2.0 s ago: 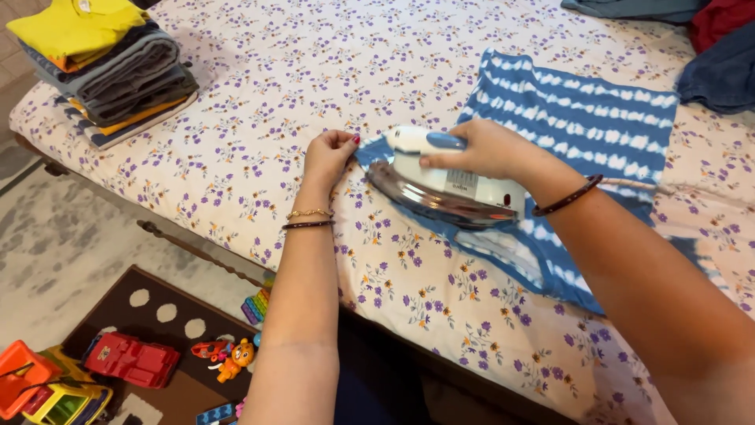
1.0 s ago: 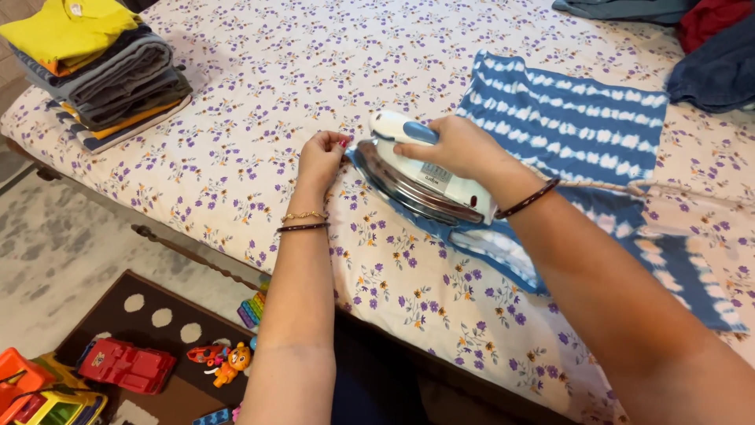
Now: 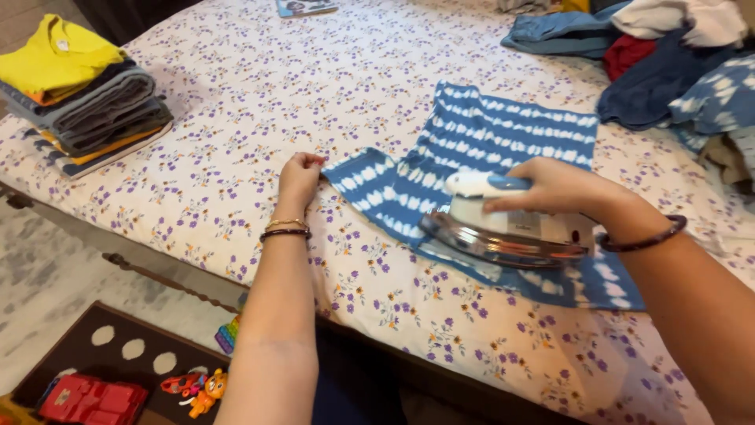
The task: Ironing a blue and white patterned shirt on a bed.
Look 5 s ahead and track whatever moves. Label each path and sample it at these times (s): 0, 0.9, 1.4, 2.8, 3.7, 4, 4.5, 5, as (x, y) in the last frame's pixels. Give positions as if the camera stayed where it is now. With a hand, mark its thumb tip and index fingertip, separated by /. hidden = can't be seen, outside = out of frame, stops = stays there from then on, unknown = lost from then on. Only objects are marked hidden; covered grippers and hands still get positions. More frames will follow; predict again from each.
white and blue clothes iron: (507, 224) (532, 177) (548, 219) (580, 186) (472, 149) (481, 181) (460, 157) (449, 157)
left hand: (317, 160)/(321, 160) (455, 181)/(454, 158) (471, 196)/(467, 171) (409, 152)/(413, 144) (405, 160)/(399, 154) (392, 157)/(393, 150) stops
right hand: (488, 212)/(506, 200) (510, 138)/(539, 162) (528, 181)/(542, 204) (561, 133)/(584, 147) (456, 111)/(480, 141) (460, 145)/(484, 168) (440, 119)/(462, 136) (429, 126)/(452, 140)

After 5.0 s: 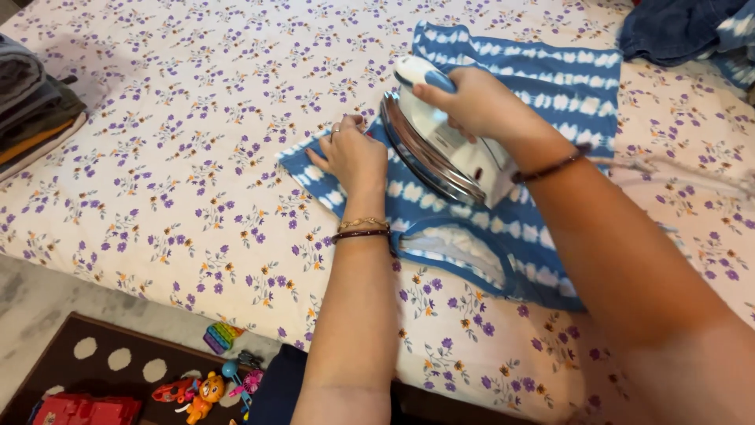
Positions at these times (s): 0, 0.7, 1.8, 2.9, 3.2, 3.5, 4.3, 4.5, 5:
white and blue clothes iron: (446, 139) (472, 161) (738, 152) outside stops
blue and white tie-dye shirt: (490, 165) (490, 165) (490, 165) (530, 213) (547, 281) (524, 260) (516, 243) (516, 242) (510, 246)
left hand: (361, 137)/(361, 122) (339, 124)/(339, 111) (355, 111)/(345, 112) (542, 275)/(552, 266) (468, 343)/(490, 329) (484, 353)/(505, 329) (483, 329)/(497, 311) (481, 331)/(498, 312) (476, 330)/(494, 309)
right hand: (414, 93)/(444, 108) (443, 133)/(471, 138) (689, 112)/(736, 115) (589, 272)/(579, 264) (625, 260)/(616, 271) (610, 258)/(602, 249) (598, 285)/(591, 274) (600, 284)/(594, 270) (616, 285)/(611, 281)

